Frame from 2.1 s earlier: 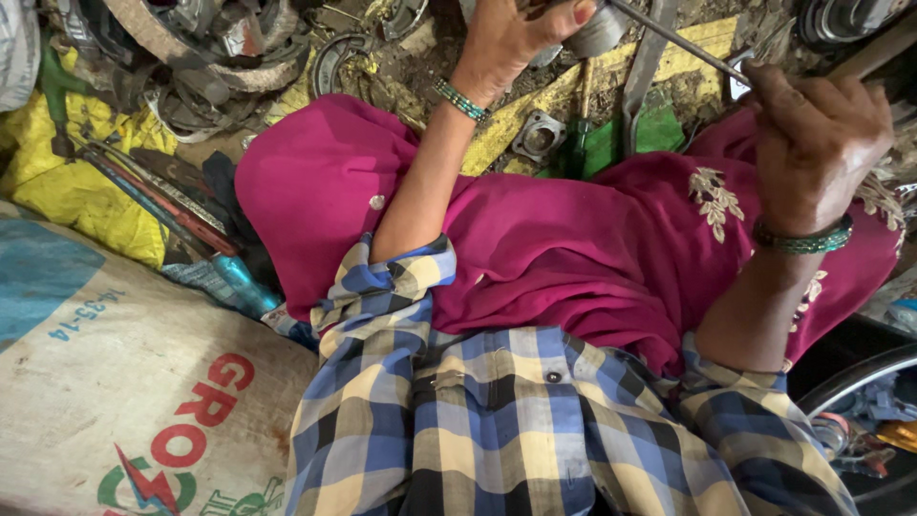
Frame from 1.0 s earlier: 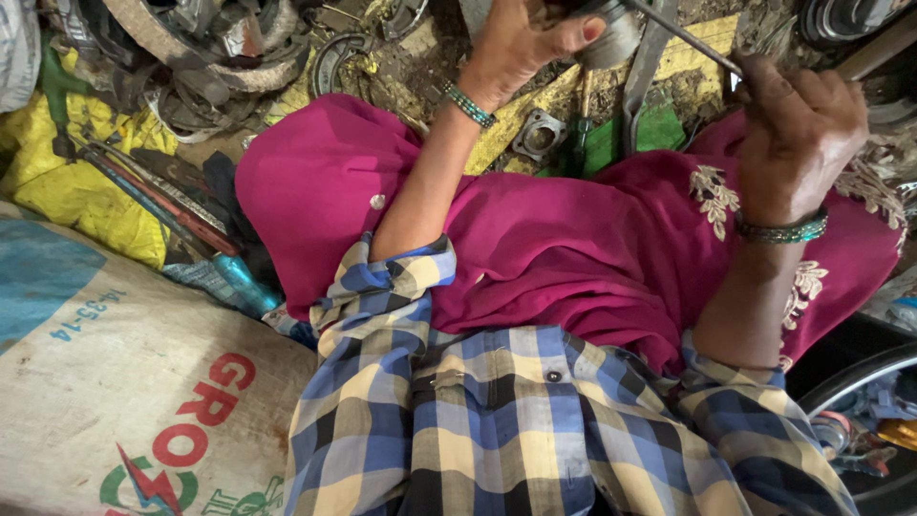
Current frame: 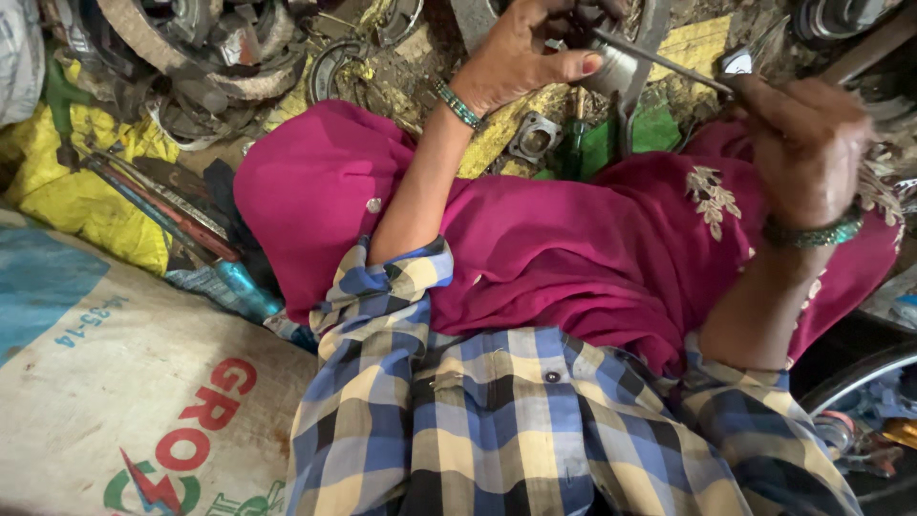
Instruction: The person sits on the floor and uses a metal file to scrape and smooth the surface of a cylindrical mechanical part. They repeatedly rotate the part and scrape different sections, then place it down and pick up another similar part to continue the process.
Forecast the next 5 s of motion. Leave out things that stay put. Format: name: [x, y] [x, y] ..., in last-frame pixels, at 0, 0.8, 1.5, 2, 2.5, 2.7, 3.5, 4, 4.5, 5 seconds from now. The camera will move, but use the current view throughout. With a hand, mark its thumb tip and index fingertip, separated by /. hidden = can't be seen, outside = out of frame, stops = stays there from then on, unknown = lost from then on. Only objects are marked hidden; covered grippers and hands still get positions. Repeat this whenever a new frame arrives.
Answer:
cylindrical metal piston: [608, 60] [560, 57] [542, 57] [577, 65] [581, 81] [577, 84] [590, 86] [601, 78] [587, 75] [595, 87]
thin metal file: [671, 66] [696, 96] stops
left hand: [593, 73]/[606, 22] [573, 89]/[574, 42] [558, 62]/[562, 28] [558, 48]/outside [582, 89]/[581, 47] [577, 76]/[584, 44] [573, 73]/[557, 58] [579, 72]/[563, 67] [564, 72]/[556, 69] [573, 75]/[555, 70]
right hand: [754, 94]/[743, 87] [595, 43]/[577, 37] [560, 54]/[545, 39] [549, 70]/[572, 23] [599, 80]/[590, 42] [606, 70]/[589, 48] [636, 48]/[597, 54] [657, 37]/[620, 35] [644, 38]/[604, 34] [631, 49]/[587, 94]

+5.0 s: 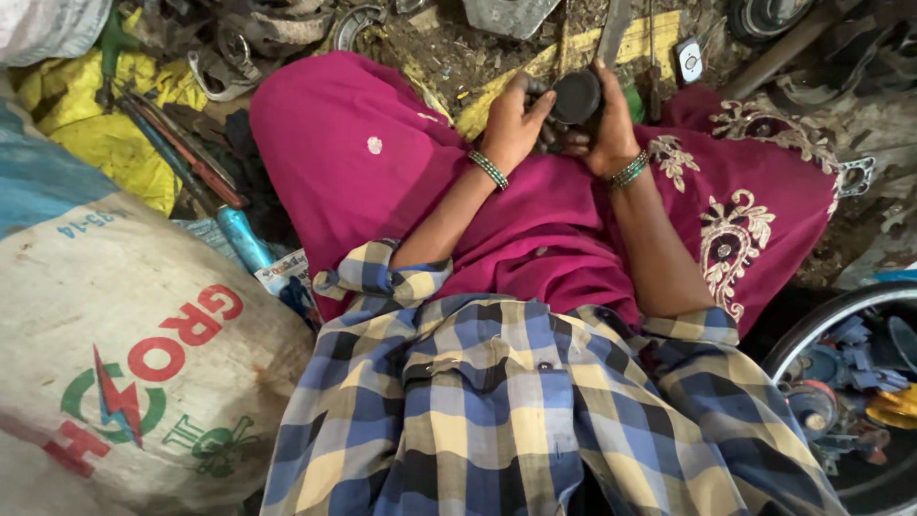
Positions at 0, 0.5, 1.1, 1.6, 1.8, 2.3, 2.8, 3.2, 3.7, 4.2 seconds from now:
cylindrical metal piston: [576, 97] [588, 98] [589, 96] [608, 85] [620, 73] [663, 43] [640, 64] [607, 62] [595, 103] [591, 87]
left hand: [558, 88]/[542, 85] [564, 92]/[552, 92] [566, 88]/[556, 97] [572, 102]/[577, 117] [564, 101]/[559, 122] [515, 44]/[494, 56] outside [561, 80]/[563, 39] [577, 139]/[611, 64] [588, 116]/[589, 59]
right hand: [605, 63]/[569, 102] [625, 65]/[600, 75] [633, 66]/[606, 66] [623, 68]/[616, 57] [606, 70]/[632, 38] [629, 58]/[691, 17] [619, 62]/[662, 35] [645, 66]/[616, 59] [644, 79]/[593, 95] [637, 85]/[606, 73]

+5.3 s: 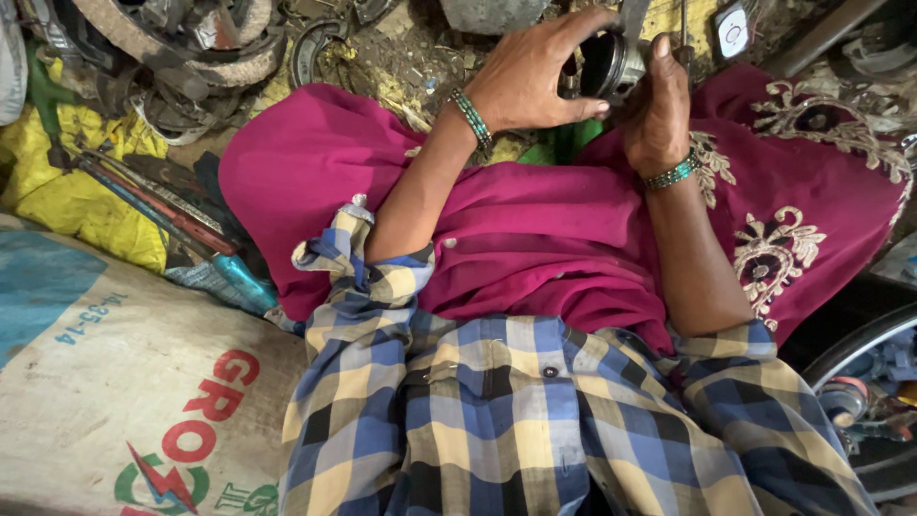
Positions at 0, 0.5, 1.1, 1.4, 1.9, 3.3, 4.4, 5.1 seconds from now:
cylindrical metal piston: [609, 64] [606, 64] [602, 68] [605, 74] [600, 80] [613, 75] [617, 58] [628, 59]
left hand: [603, 113]/[612, 16] [602, 96]/[602, 28] [599, 88]/[594, 31] [596, 88]/[589, 34] [596, 71]/[601, 24] [602, 63]/[578, 31] [596, 36]/[587, 21] [599, 43]/[590, 24]
right hand: [671, 41]/[622, 38] [651, 49]/[637, 66] [631, 65]/[618, 57] [622, 70]/[616, 55] [616, 72]/[614, 53] [661, 42]/[620, 46] [646, 65]/[623, 33] [675, 53]/[628, 38]

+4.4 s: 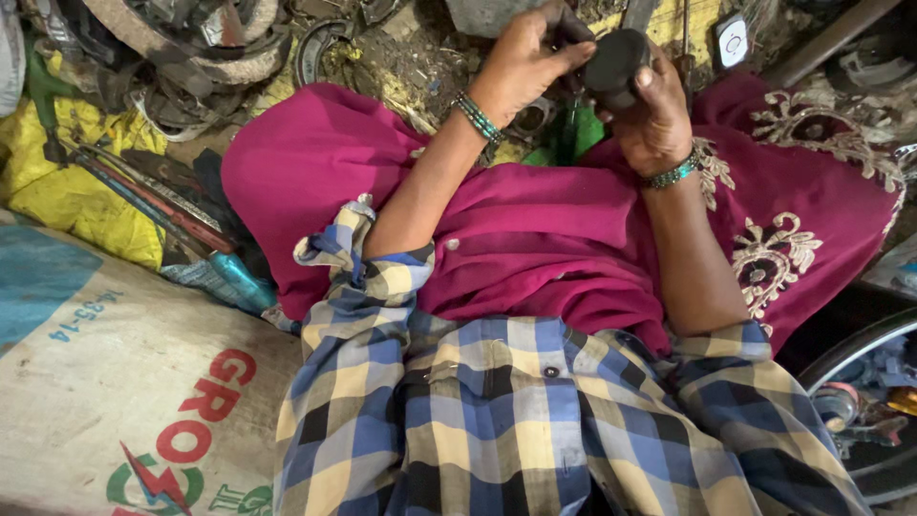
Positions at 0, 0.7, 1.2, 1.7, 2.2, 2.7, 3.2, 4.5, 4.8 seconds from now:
cylindrical metal piston: [618, 64] [628, 66] [636, 64] [623, 71] [629, 60] [613, 61] [619, 62] [637, 44] [635, 47]
left hand: [597, 42]/[589, 28] [600, 50]/[591, 31] [594, 73]/[608, 52] [591, 68]/[596, 59] [602, 63]/[596, 49] [591, 49]/[580, 41] [600, 64]/[590, 56] [596, 81]/[600, 64] [585, 72]/[599, 59]
right hand: [646, 73]/[624, 41] [674, 61]/[629, 46] [684, 41]/[631, 50] [669, 37]/[614, 62] [678, 40]/[629, 59] [652, 43]/[616, 55] [658, 41]/[606, 54] [667, 62]/[646, 21] [684, 54]/[649, 46]

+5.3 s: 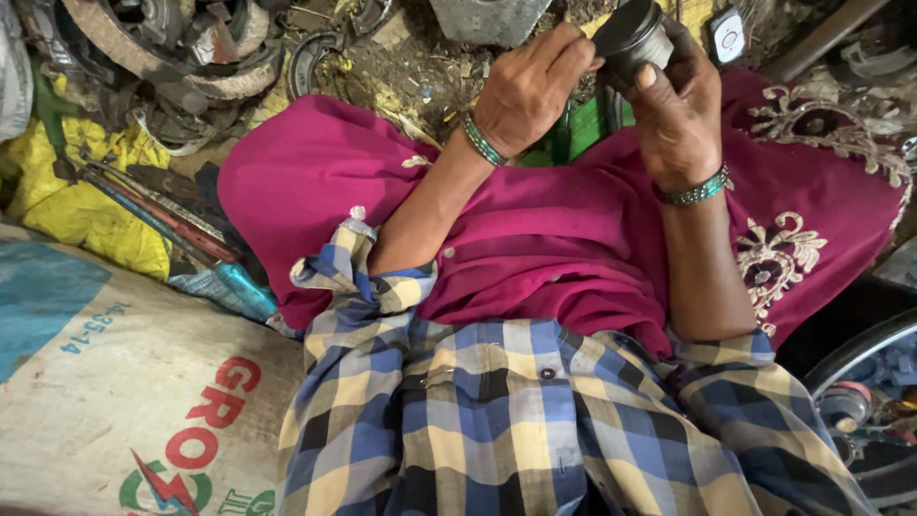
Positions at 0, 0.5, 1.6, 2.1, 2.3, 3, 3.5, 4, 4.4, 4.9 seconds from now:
cylindrical metal piston: [633, 39] [628, 48] [562, 77] [639, 8] [623, 12] [622, 39] [617, 67] [606, 66] [602, 73] [610, 58]
left hand: [598, 61]/[582, 51] [587, 67]/[581, 57] outside outside unknown
right hand: [648, 73]/[652, 15] [619, 97]/[652, 22] [590, 108]/[562, 83] [621, 52]/outside [612, 54]/outside [658, 51]/[641, 28] [682, 45]/[624, 49] [666, 47]/[614, 54] [658, 48]/[605, 49] [642, 55]/[623, 44]

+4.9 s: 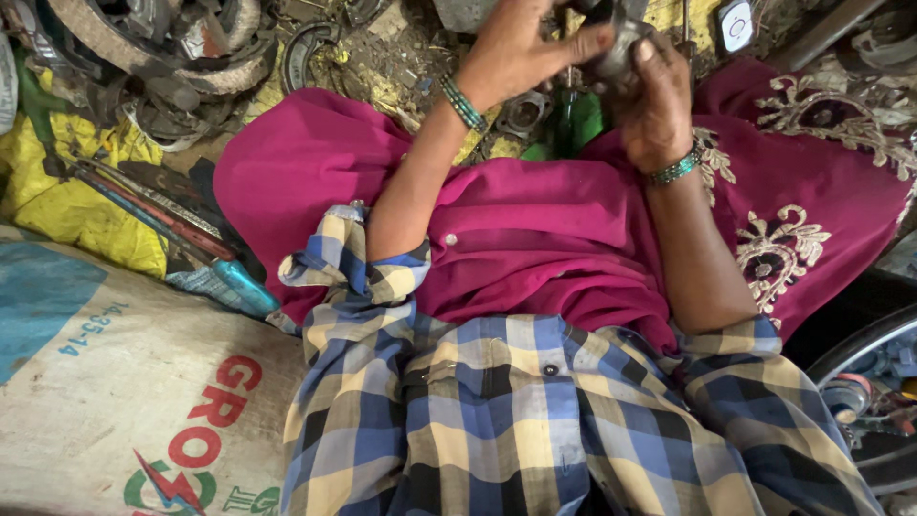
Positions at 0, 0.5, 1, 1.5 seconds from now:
left hand: [604, 55]/[591, 1] [609, 82]/[609, 5] [611, 60]/[599, 12] [608, 68]/[605, 14]
right hand: [646, 43]/[626, 31] [663, 42]/[615, 51] [649, 46]/[612, 56] [653, 38]/[610, 46]

